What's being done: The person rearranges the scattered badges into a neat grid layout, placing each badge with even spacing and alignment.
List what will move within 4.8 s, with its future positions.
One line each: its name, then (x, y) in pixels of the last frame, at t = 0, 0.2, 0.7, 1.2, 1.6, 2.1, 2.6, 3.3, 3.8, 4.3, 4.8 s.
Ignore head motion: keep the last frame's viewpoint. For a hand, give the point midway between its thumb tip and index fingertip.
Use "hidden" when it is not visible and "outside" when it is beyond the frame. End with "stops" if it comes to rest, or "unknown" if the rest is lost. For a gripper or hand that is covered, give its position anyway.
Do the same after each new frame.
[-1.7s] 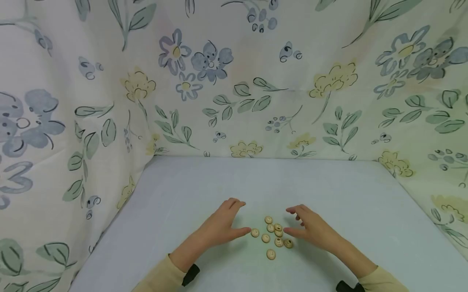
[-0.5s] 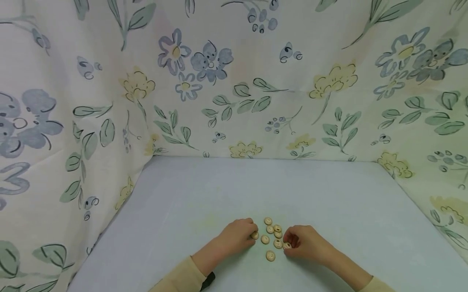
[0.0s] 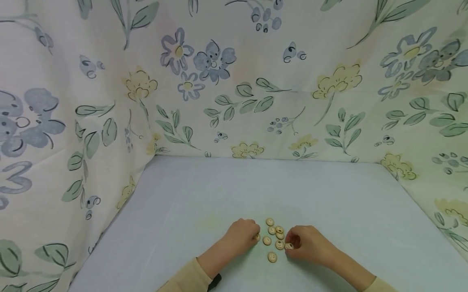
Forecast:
round wooden badge: (289, 247) (290, 240) (275, 207) (258, 186) (251, 178) (246, 175) stops
right hand: (287, 249) (288, 243) (274, 209) (256, 188) (251, 179) (245, 176) (245, 175) (245, 176) (245, 175) (255, 175) (271, 196)

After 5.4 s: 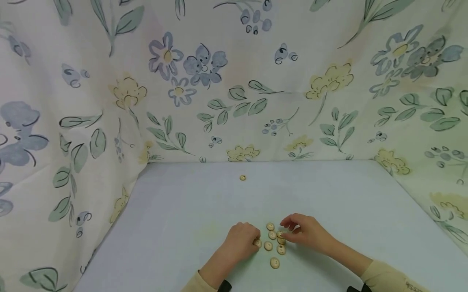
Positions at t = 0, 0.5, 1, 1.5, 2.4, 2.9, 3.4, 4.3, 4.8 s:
round wooden badge: (281, 250) (281, 250) (281, 250) (280, 249) (280, 250) (278, 246) (277, 228) (269, 194) (264, 184)
right hand: (282, 233) (281, 250) (280, 253) (279, 253) (278, 254) (278, 250) (277, 231) (269, 195) (265, 185)

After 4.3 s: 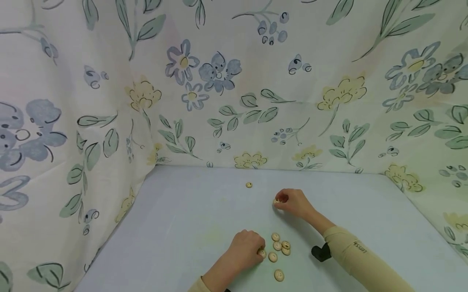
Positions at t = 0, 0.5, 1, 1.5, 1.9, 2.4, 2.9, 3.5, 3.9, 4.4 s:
round wooden badge: (276, 202) (272, 192) (270, 187) stops
right hand: (276, 204) (272, 193) (270, 188) (269, 187) (269, 187) (270, 187) (273, 190) (289, 219) (292, 239) (288, 251)

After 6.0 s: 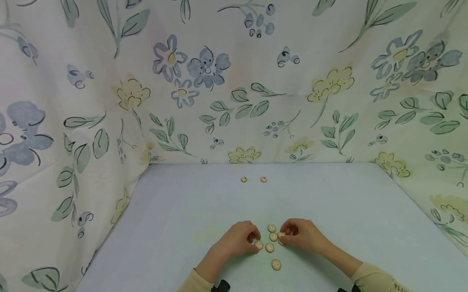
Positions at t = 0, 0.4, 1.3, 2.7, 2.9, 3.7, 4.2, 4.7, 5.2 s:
round wooden badge: (282, 235) (282, 235) (285, 217) (282, 181) stops
right hand: (281, 238) (281, 238) (285, 219) (283, 183) stops

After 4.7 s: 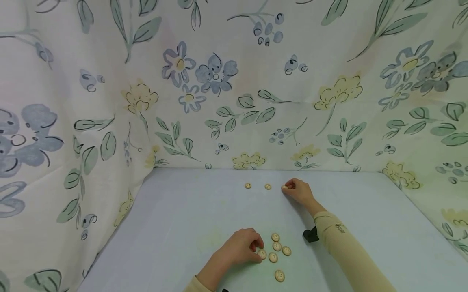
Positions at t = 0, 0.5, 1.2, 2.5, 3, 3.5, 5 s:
right hand: (286, 189) (287, 189) (290, 198) (293, 247) (290, 253) (288, 254) (286, 255)

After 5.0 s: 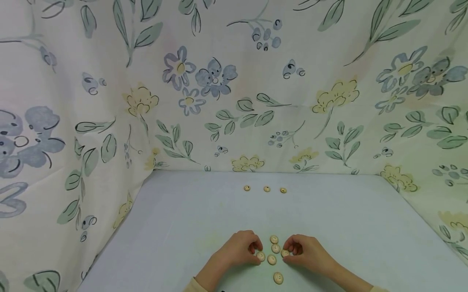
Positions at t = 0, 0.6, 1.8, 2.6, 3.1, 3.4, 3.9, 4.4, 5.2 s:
round wooden badge: (285, 253) (286, 253) (274, 229) (250, 208) (247, 205) stops
right hand: (284, 256) (286, 257) (273, 232) (248, 210) (246, 206) (245, 207) (245, 207) (248, 208) (272, 225)

